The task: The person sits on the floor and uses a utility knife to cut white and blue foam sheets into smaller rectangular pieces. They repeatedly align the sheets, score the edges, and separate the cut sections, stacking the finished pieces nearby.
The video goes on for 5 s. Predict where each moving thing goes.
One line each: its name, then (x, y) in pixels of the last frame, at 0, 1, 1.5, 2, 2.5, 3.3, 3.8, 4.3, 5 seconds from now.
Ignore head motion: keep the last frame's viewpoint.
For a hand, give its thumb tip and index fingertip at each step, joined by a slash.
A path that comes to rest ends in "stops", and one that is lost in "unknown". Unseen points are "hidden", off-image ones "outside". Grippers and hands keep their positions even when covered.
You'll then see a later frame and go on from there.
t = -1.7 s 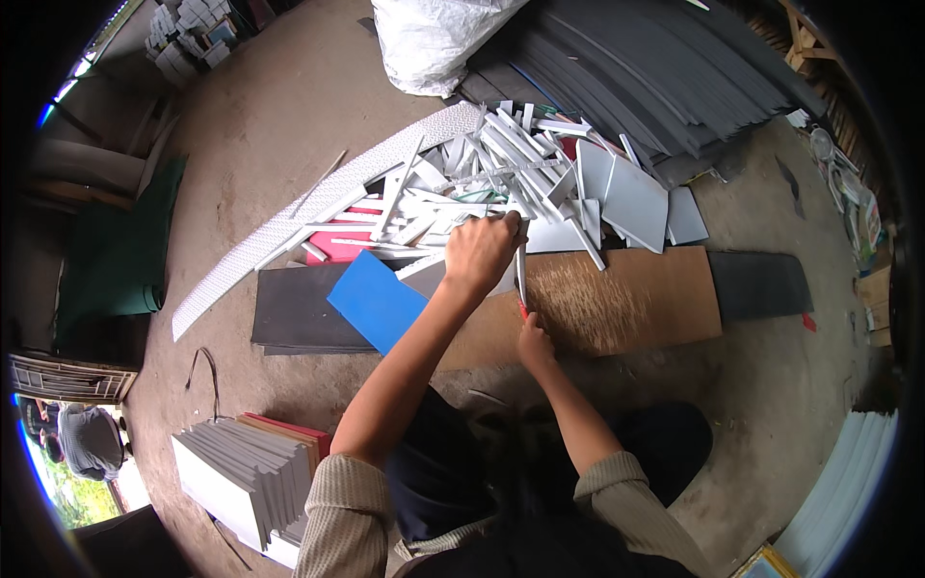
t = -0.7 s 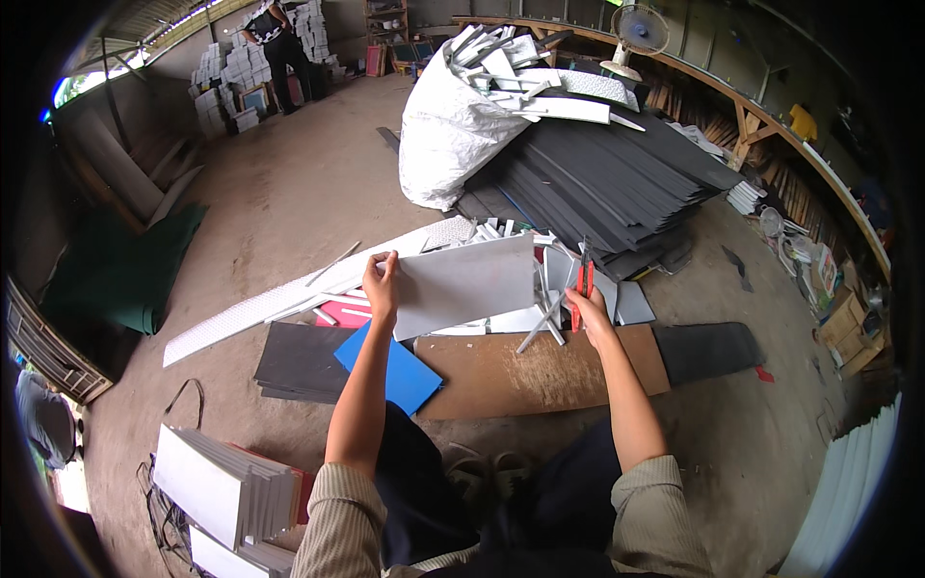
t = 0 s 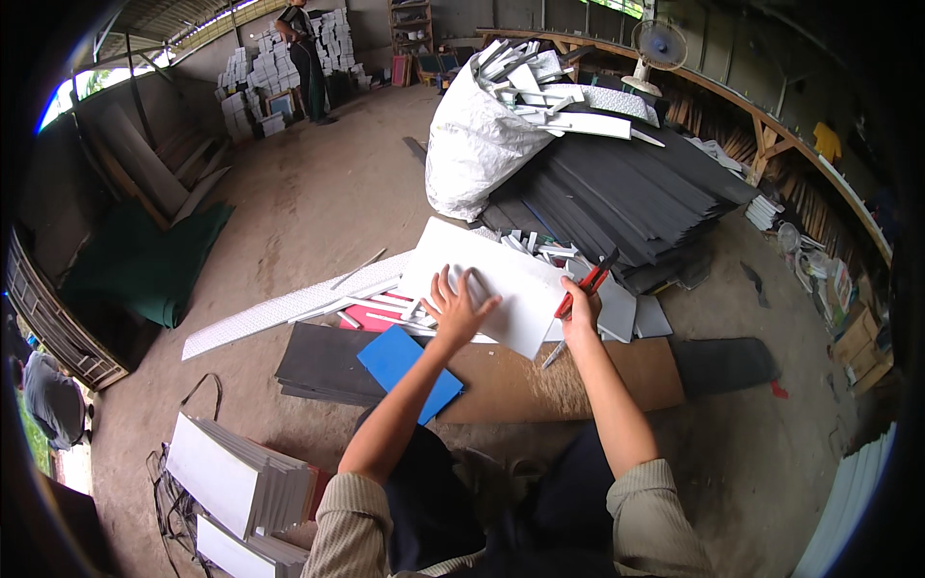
red utility knife: (582, 288) (520, 305) (508, 308) (506, 308) (503, 306) (501, 302) (497, 304) (515, 286) (511, 366)
white rectangular foam piece: (488, 286) (442, 313) (432, 286) (436, 286) (439, 288) (451, 289) (458, 288) (462, 294) (435, 290)
left hand: (501, 304)/(466, 271) (487, 330)/(477, 292) (454, 291)/(451, 263) (458, 295)/(457, 267) (460, 294)/(463, 269) (469, 303)/(473, 276) (464, 301)/(465, 277) (468, 302)/(471, 279) (396, 294)/(386, 286)
right hand: (564, 275)/(578, 278) (500, 313)/(511, 309) (517, 318)/(528, 309) (519, 318)/(527, 309) (509, 318)/(524, 314) (507, 314)/(520, 316) (505, 314)/(518, 316) (516, 296)/(525, 305) (522, 375)/(523, 359)

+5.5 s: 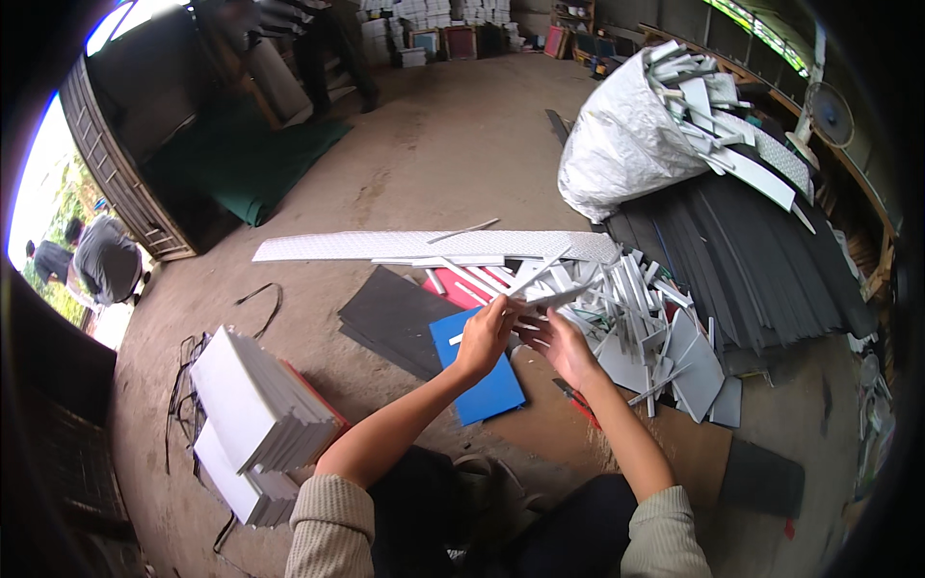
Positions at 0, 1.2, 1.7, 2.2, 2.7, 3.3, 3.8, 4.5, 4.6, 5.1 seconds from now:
white rectangular foam piece: (542, 299) (280, 316) (232, 391) stops
long white foam sheet: (441, 244) (441, 244) (441, 244) (441, 244) (441, 244) (441, 244) (486, 208) (533, 292) (545, 304) (524, 271)
left hand: (512, 320)/(513, 309) (265, 352)/(245, 336) (238, 419)/(217, 418) (292, 394)/(258, 365) (447, 342)/(444, 317) (454, 283)/(447, 264) (427, 239)/(406, 242) (424, 260)/(390, 262) (439, 276)/(406, 290) (413, 254)/(402, 256)
right hand: (550, 310)/(533, 309) (354, 355)/(348, 325) (278, 388)/(277, 369) (375, 369)/(373, 363) (566, 325)/(564, 322) (519, 256)/(515, 243) (514, 208)/(509, 200) (648, 297)/(646, 272) (679, 312)/(672, 285) (622, 303)/(621, 281)

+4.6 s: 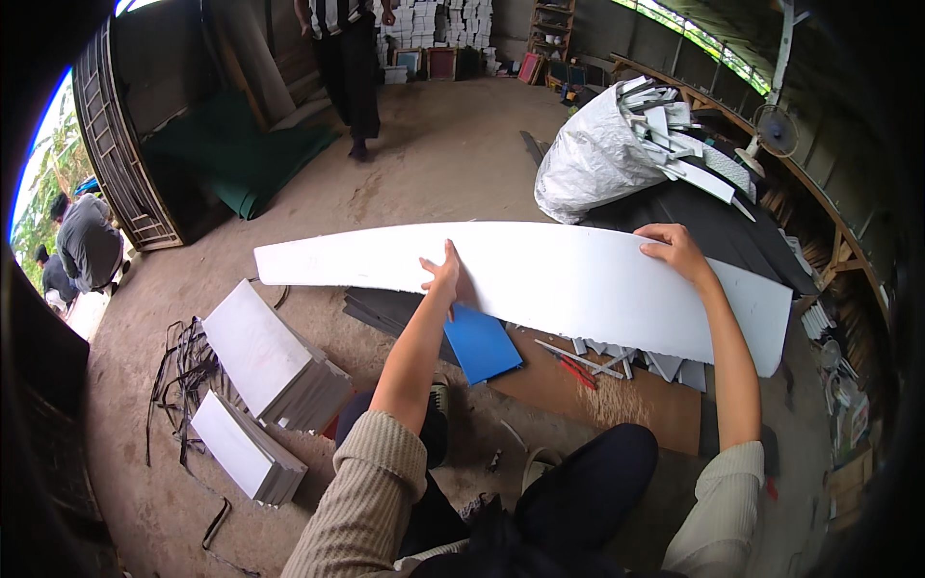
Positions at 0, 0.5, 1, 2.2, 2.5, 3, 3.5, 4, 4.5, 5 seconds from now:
long white foam sheet: (535, 275) (514, 254) (503, 156) (495, 100) (492, 102) (476, 106) (601, 119) (715, 276) (676, 363) (630, 375)
left hand: (454, 245)/(420, 260) (429, 229)/(415, 233) (438, 115)/(445, 113) (480, 205)/(454, 153) (428, 195)/(435, 150) (390, 178)/(403, 147) (482, 189)/(492, 156) (573, 297)/(606, 276) (596, 365)/(621, 351) (558, 373)/(581, 351)
right hand: (645, 251)/(638, 237) (600, 264)/(597, 250) (547, 162)/(539, 157) (524, 121)/(541, 108) (581, 98)/(567, 94) (606, 114)/(595, 112) (727, 149)/(717, 146) (794, 318)/(790, 311) (736, 405)/(733, 403) (668, 404)/(673, 408)

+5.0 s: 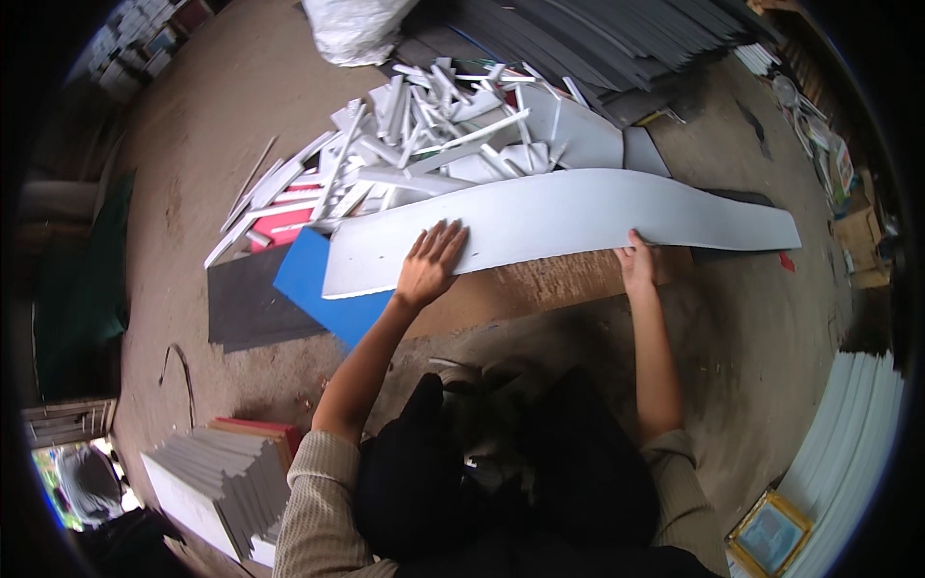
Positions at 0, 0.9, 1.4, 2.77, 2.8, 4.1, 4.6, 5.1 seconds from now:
red utility knife: (481, 244) (481, 244) (481, 244) (491, 238) (496, 242) (503, 247) stops
long white foam sheet: (556, 214) (550, 304) (546, 256) (530, 256) stops
blue rectangular template: (321, 289) (321, 289) (321, 289) (336, 319) (340, 318) (378, 237) (569, 214) (499, 256)
left hand: (455, 268)/(465, 227) (400, 367)/(403, 357) (436, 322)/(434, 302) (337, 330)/(311, 333) (335, 331)/(308, 336) (322, 291)/(332, 287) (479, 294)/(462, 264) (368, 311)/(338, 301)
right hand: (630, 228)/(638, 224) (620, 307)/(645, 302) (639, 257)/(661, 250) (518, 247)/(518, 233) (522, 253)/(523, 239) (494, 247)/(507, 223) (653, 233)/(649, 229) (588, 257)/(584, 251)

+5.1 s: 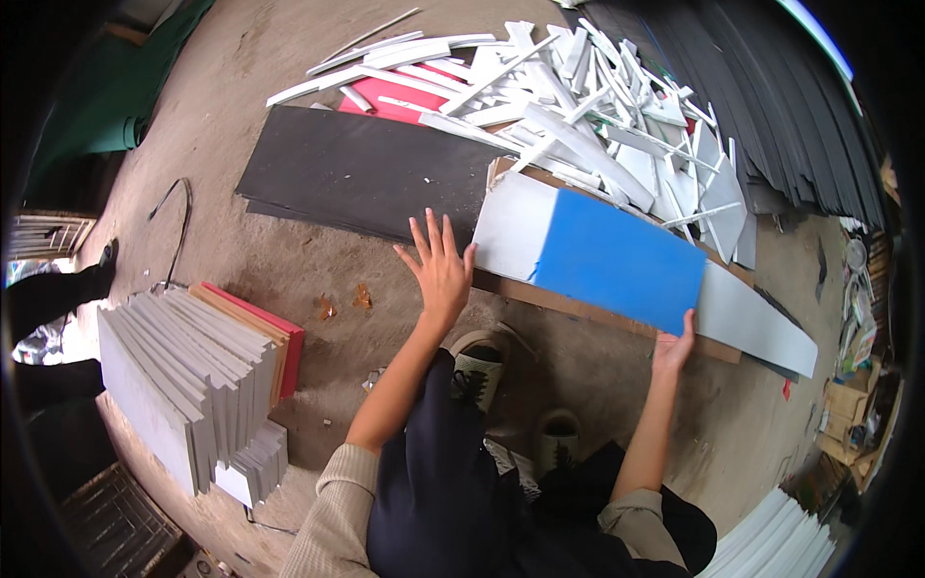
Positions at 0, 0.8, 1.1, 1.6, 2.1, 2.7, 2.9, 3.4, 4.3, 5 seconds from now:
blue rectangular template: (620, 262) (580, 248) stops
left hand: (474, 245)/(444, 217) (497, 181)/(482, 188) (491, 225)/(487, 212) (500, 235)/(496, 206) (498, 226)/(493, 201) (509, 225)/(501, 187) (495, 247)/(488, 218) (492, 255)/(495, 233) (481, 269)/(497, 249) (482, 273)/(496, 251)
right hand: (692, 310)/(686, 301) (645, 293)/(657, 288) (634, 289)/(654, 283) (627, 288)/(650, 277) (624, 290)/(648, 277) (628, 292)/(651, 278) (626, 289)/(648, 275) (627, 289)/(647, 275) (632, 278)/(638, 273) (629, 275)/(636, 271)

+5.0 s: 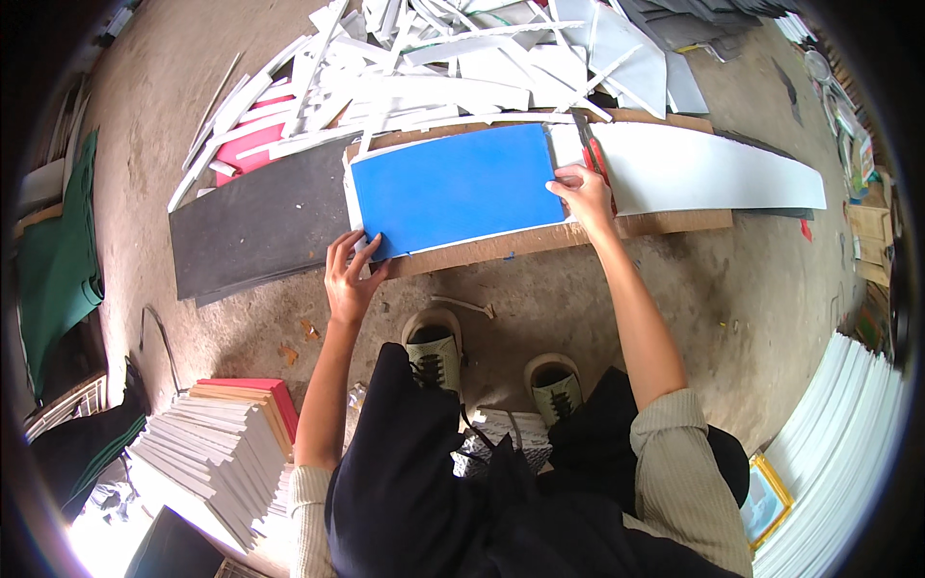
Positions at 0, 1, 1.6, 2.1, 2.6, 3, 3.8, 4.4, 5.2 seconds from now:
red utility knife: (593, 152) (593, 152) (593, 152) (593, 152) (593, 152) (561, 181) (511, 189) (526, 248) (556, 195)
blue rectangular template: (457, 189) (454, 187) (451, 189) (460, 186) (425, 196) (408, 199) (408, 199) (408, 200) (402, 191)
left hand: (383, 262)/(379, 237) (507, 238)/(476, 157) (537, 214)/(514, 153) (382, 210)/(364, 214) (371, 210)/(324, 179) (501, 243)/(482, 167) unknown
right hand: (548, 184)/(556, 176) (544, 184)/(552, 179) (542, 183)/(552, 177) (556, 184)/(563, 180) (512, 194)/(524, 188) (556, 161)/(583, 151) (497, 164)/(507, 158) (512, 243)/(522, 236) (545, 174)/(553, 169)

